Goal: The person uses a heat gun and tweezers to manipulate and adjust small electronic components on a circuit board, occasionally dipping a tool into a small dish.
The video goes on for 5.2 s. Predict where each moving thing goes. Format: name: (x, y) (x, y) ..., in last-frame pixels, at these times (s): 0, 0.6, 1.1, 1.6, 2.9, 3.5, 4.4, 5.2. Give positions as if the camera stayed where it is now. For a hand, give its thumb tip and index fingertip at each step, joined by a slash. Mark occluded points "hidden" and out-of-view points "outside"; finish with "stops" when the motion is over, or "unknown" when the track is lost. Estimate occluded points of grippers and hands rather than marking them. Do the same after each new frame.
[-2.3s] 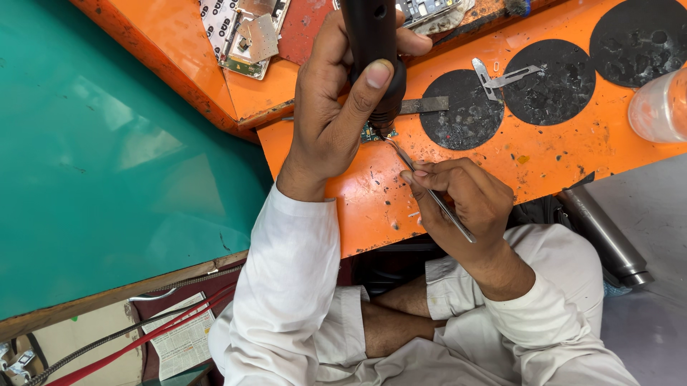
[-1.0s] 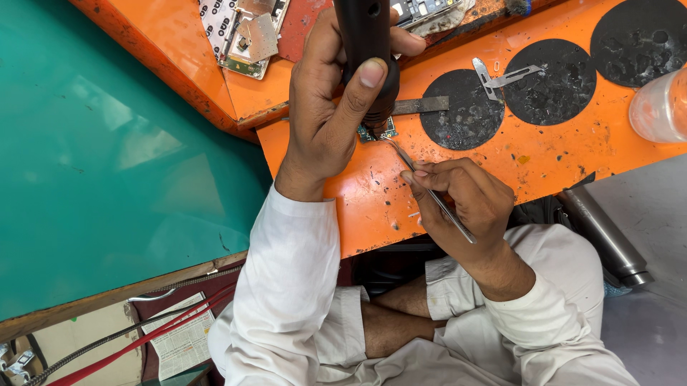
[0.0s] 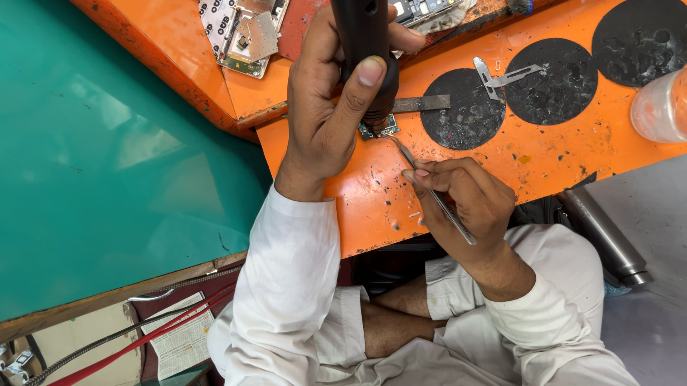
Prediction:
black heat gun: (365, 46) (373, 44) (373, 42) (371, 41) (379, 43) (374, 44) (372, 43) (370, 39)
small green circuit board: (379, 127) (389, 119) stops
flat grey metal bar: (420, 103) (430, 93) (436, 93) stops
left hand: (371, 65)/(380, 24) (380, 65)/(389, 27) (382, 63)/(387, 21) (381, 58)/(385, 31) (387, 64)/(390, 30) (386, 60)/(387, 32) (382, 62)/(385, 31) (378, 61)/(382, 28)
right hand: (411, 173)/(429, 182) (419, 166)/(433, 178) (421, 164)/(433, 174) (424, 165)/(434, 175) (421, 165)/(435, 176) (421, 164)/(434, 174) (419, 165)/(434, 171) (424, 177)/(436, 184)

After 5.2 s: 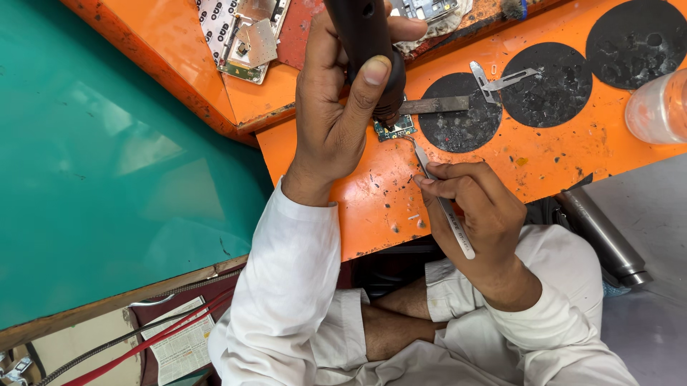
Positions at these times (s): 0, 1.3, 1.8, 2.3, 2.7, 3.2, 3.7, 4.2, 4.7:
black heat gun: (368, 46) (411, 43) (435, 49) (428, 30) (423, 31) (372, 31) (366, 31) (370, 32) (370, 36)
metal tweezers: (441, 197) (607, 30) (584, 85) (565, 134) (550, 170) (681, 241) (585, 176) (562, 173) (554, 177)
small round dish of flux: hidden hidden hidden hidden (524, 125) (498, 125) stops
left hand: (377, 67)/(380, 35) (422, 79)/(429, 58) (448, 76)/(452, 54) (441, 62)/(445, 39) (431, 58)/(440, 28) (388, 69)/(394, 24) (381, 70)/(387, 26) stops
right hand: (423, 181)/(434, 187) outside unknown

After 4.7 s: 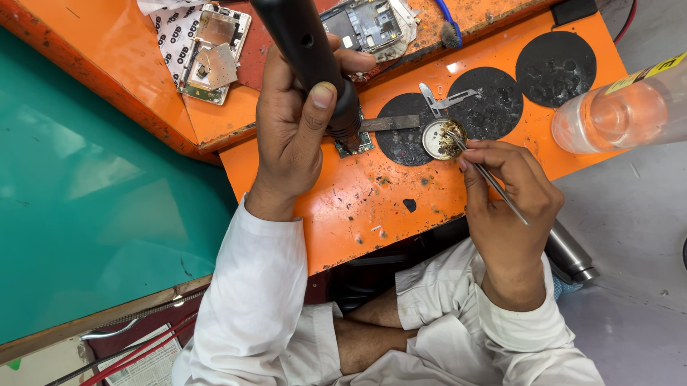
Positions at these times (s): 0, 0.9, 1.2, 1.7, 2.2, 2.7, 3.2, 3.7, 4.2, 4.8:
black heat gun: (312, 58) (310, 61) (308, 63) (314, 68) stops
metal tweezers: (491, 179) (517, 172) (427, 191) (408, 198) (408, 201) (466, 191) (512, 182) (495, 174) (498, 175) (495, 162)
right hand: (467, 159)/(476, 154) (473, 147)/(489, 147) (403, 174)/(416, 170) (385, 181)/(394, 175) (386, 186)/(393, 182) (436, 165)/(446, 161) (474, 154)/(491, 150) (468, 149)/(480, 149) (463, 155)/(478, 150) (462, 147)/(469, 138)

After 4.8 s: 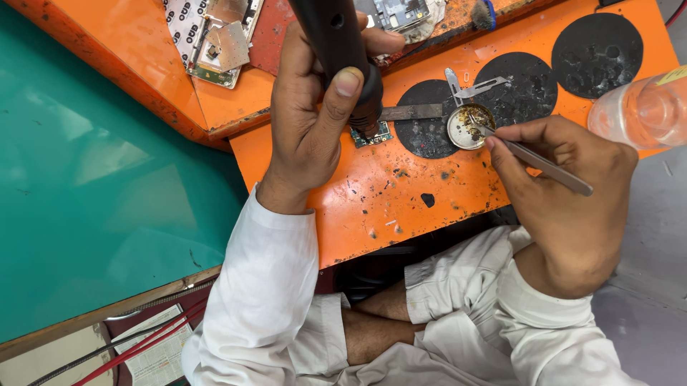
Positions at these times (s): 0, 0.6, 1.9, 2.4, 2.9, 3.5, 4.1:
metal tweezers: (534, 159) (545, 164) (543, 153) (471, 183) (435, 189) (433, 187) (441, 182)
left hand: (350, 77)/(353, 31) (349, 79)/(350, 29) (349, 80)/(351, 32) (345, 77)/(354, 33) (348, 81)/(356, 39) stops
right hand: (496, 140)/(505, 131) (507, 137)/(523, 133) (494, 134)/(503, 128) (434, 167)/(441, 163) (409, 173)/(417, 168) (407, 173)/(416, 166) (412, 171)/(418, 160)

